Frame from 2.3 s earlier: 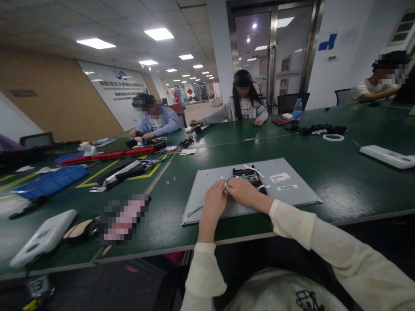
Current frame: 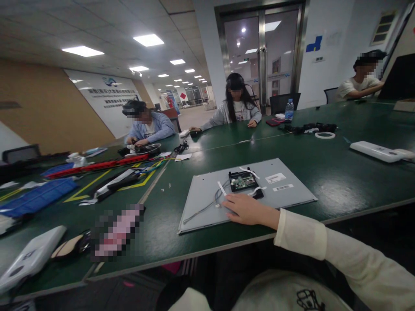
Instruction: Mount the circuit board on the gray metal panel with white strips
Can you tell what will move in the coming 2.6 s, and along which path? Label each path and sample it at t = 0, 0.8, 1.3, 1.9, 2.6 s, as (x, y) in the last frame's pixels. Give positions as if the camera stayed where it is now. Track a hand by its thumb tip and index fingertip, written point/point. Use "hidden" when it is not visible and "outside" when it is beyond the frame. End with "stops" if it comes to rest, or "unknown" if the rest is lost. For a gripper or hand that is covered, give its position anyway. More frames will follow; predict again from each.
gray metal panel: (250, 193) (250, 193) (246, 193) (270, 174) (317, 164)
circuit board in black holder with cable: (243, 181) (243, 181) (243, 181) (264, 164) (306, 155)
white strip: (222, 188) (222, 188) (222, 188) (246, 162) hidden
right hand: (227, 217)/(223, 207) (226, 218)/(221, 206) (226, 225)/(216, 206) (238, 181)/(237, 172) (272, 157)/(277, 152)

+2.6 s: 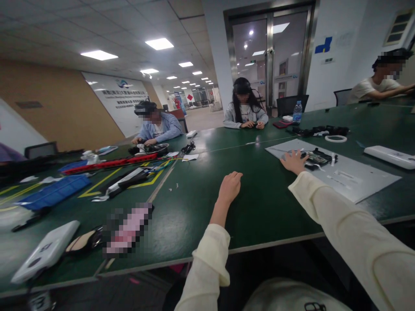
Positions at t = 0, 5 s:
gray metal panel: (329, 168) (349, 167)
circuit board in black holder with cable: (318, 158) (281, 156)
right hand: (282, 159)/(286, 154) (290, 155)/(290, 155)

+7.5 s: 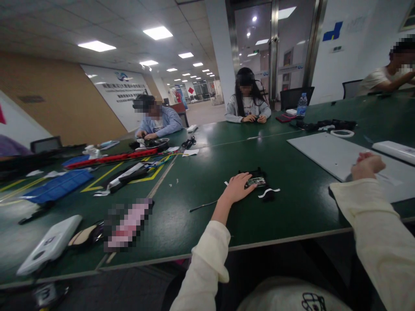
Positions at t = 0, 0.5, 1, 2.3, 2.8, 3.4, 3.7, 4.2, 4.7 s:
long white strip: hidden hidden (340, 147) (235, 188) (233, 186) (234, 191) stops

